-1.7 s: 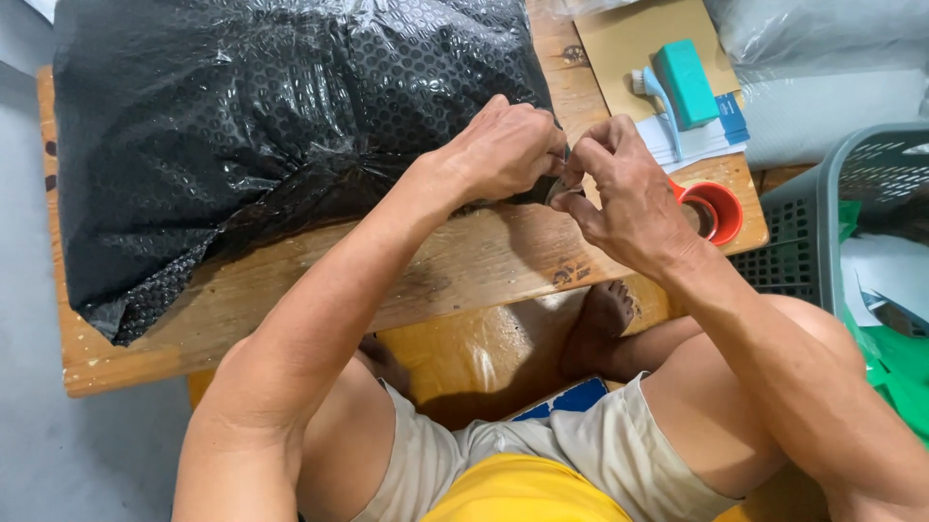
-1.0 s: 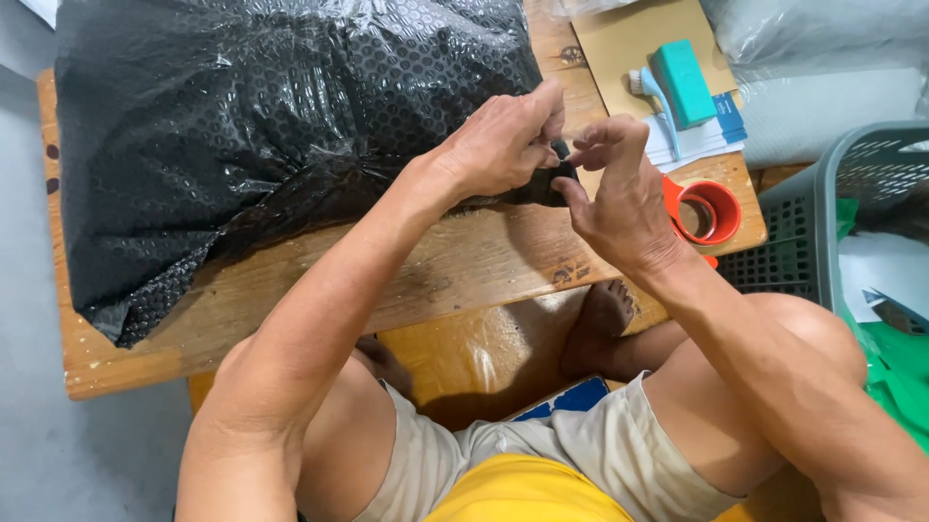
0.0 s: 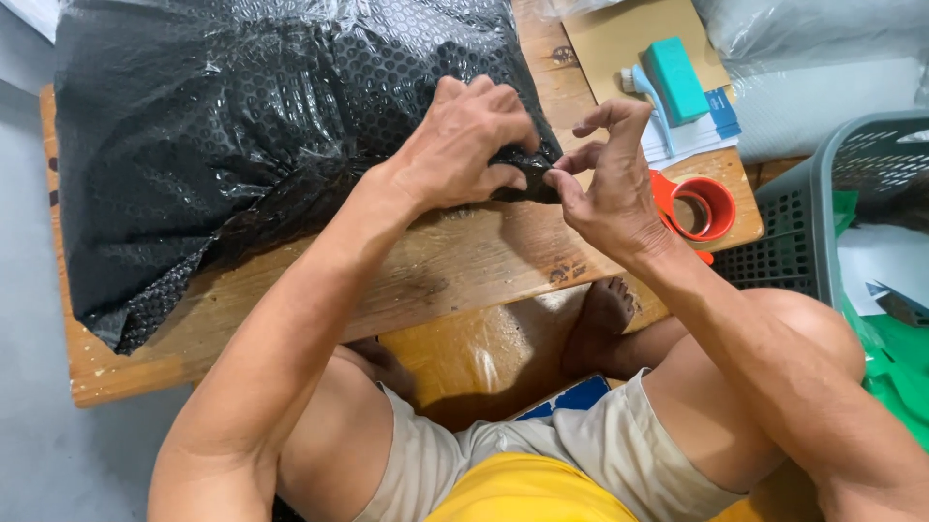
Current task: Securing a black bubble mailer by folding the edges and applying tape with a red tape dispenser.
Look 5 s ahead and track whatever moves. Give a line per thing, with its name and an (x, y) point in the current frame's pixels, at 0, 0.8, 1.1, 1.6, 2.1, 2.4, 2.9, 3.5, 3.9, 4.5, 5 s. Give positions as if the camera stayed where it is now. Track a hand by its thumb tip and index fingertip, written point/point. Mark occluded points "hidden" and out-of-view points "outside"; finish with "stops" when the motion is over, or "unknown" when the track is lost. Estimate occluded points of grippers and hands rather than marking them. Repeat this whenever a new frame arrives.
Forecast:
black bubble mailer package: (283, 126) (282, 131) (283, 132) (283, 131) (282, 128) (280, 127) (286, 126) (302, 114) (306, 104) stops
left hand: (523, 179)/(529, 153) (530, 160)/(522, 164) (531, 158)/(520, 165) (531, 158)/(523, 165) (536, 162)/(526, 163) (535, 162)/(525, 165) (531, 156)/(523, 161) (539, 157)/(555, 107) (537, 149)/(549, 87) (527, 138)/(537, 89) (529, 123)/(532, 80)
right hand: (560, 174)/(595, 117) (578, 179)/(580, 180) (565, 177)/(571, 176) (545, 184)/(563, 162) (535, 181)/(565, 150) (535, 197)/(575, 163) (546, 181)/(553, 176) (544, 169)/(565, 164) (546, 149)/(542, 161) (561, 148)/(542, 154) (570, 133)/(539, 162)

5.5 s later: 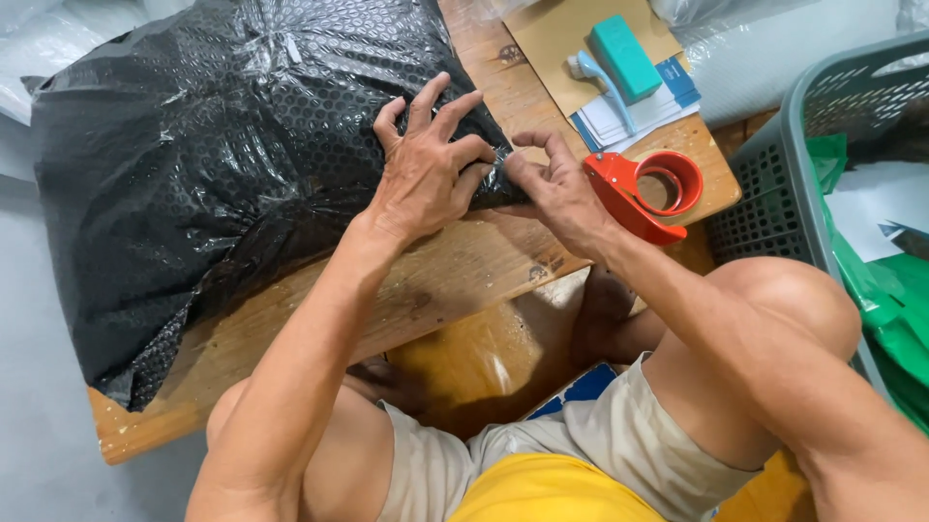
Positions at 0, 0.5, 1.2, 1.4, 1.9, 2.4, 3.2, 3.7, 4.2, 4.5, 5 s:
black bubble mailer package: (254, 152) (255, 153) (256, 151) (255, 154) (264, 153) (243, 172) (237, 171) (223, 191) (224, 196) (234, 192) (250, 171)
left hand: (478, 166)/(483, 163) (481, 184)/(483, 163) (482, 175)/(477, 162) (446, 145)/(450, 121) (145, 130)/(95, 101) (21, 277)/(36, 261) (90, 282)/(74, 290) (117, 395)/(92, 387) (170, 366)/(144, 364) (168, 379)/(135, 370) (180, 383)/(154, 359)
right hand: (513, 163)/(517, 140) (501, 194)/(507, 154) (505, 185)/(500, 171) (508, 190)/(511, 172) (490, 191)/(507, 160) (458, 197)/(490, 83) (457, 190)/(430, 112) (212, 395)/(179, 377) (141, 418)/(161, 402) (138, 390)/(161, 377) (234, 335)/(223, 320)

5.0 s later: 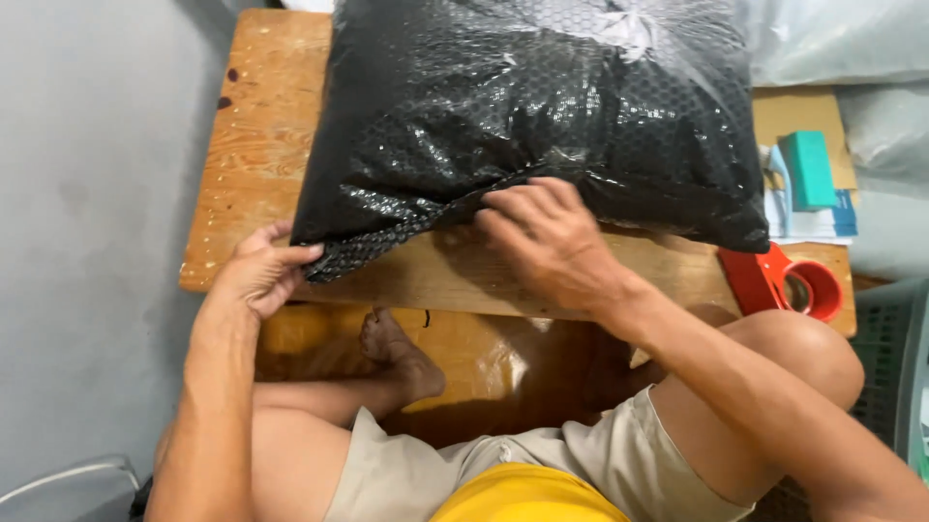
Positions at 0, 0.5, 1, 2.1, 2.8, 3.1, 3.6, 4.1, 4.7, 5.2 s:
black bubble mailer package: (534, 104) (552, 93) (548, 112) (546, 114) (563, 111) (547, 112) (556, 106) (555, 110) (548, 114) (534, 117)
left hand: (320, 252)/(296, 219) (383, 182)/(388, 143) (639, 213)/(649, 189) (656, 171)/(657, 145) (432, 154)/(431, 143) (325, 226)/(301, 189) (337, 236)/(309, 217) (332, 208)/(307, 230) (321, 274)/(298, 247) (346, 265)/(317, 262)
right hand: (488, 234)/(485, 217) (691, 213)/(711, 172) (678, 224)/(689, 202) (678, 175)/(704, 157) (595, 225)/(604, 194) (454, 273)/(454, 259) (360, 252)/(366, 243) (360, 216)/(367, 203) (364, 290)/(373, 273) (358, 247)/(358, 243)

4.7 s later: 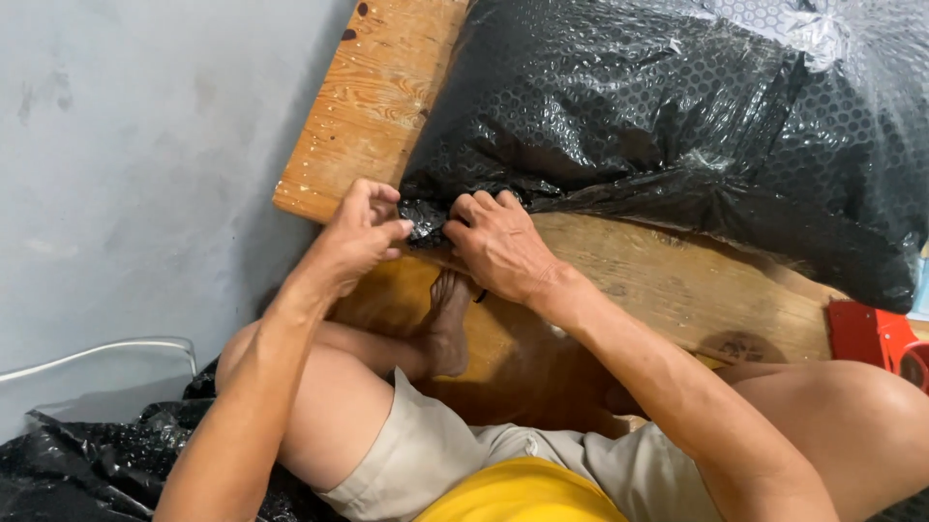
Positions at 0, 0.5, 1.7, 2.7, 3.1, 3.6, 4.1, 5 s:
left hand: (407, 226)/(390, 195) (429, 224)/(401, 215) (422, 230)/(405, 219) (423, 201)/(407, 205) (416, 182)/(414, 192) (419, 186)/(408, 194) (421, 201)/(406, 206) (428, 192)/(422, 188)
right hand: (445, 252)/(457, 238) (452, 208)/(451, 205) (424, 188)/(443, 201) (446, 183)/(447, 181) (445, 188)/(446, 185) (443, 186)/(447, 185) (450, 204)/(458, 201) (444, 191)/(460, 195)

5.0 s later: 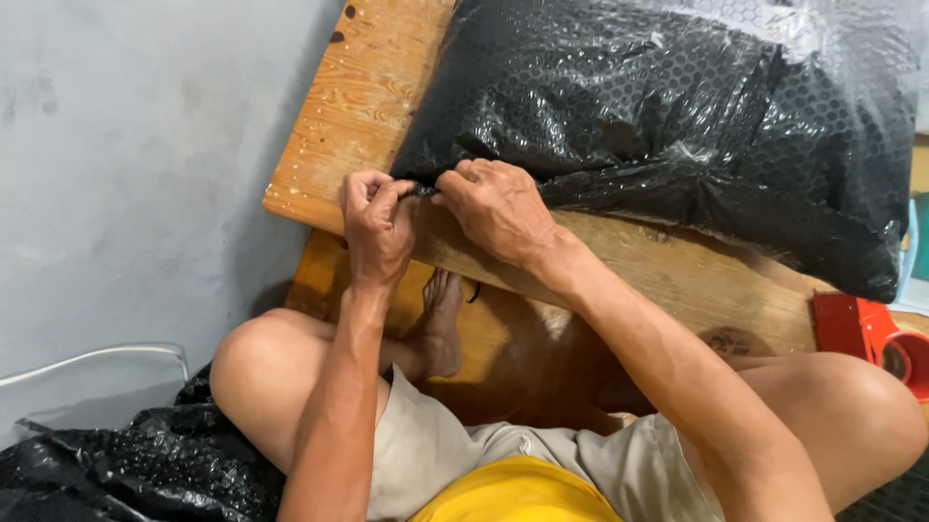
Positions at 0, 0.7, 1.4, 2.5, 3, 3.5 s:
black bubble mailer package: (671, 113) (675, 110) (679, 116) (730, 115) (712, 142) (707, 139)
red tape dispenser: (869, 335) (869, 335) (869, 335) (869, 335) (869, 335) (772, 351)
left hand: (421, 191)/(415, 187) (410, 180)/(408, 195) (417, 183)/(406, 170) (466, 194)/(480, 167) (467, 184)/(478, 140) (456, 189)/(455, 145)
right hand: (438, 190)/(454, 194) (545, 195)/(561, 163) (550, 174)/(614, 108) outside (861, 297)/(916, 322) (751, 375)/(786, 377)

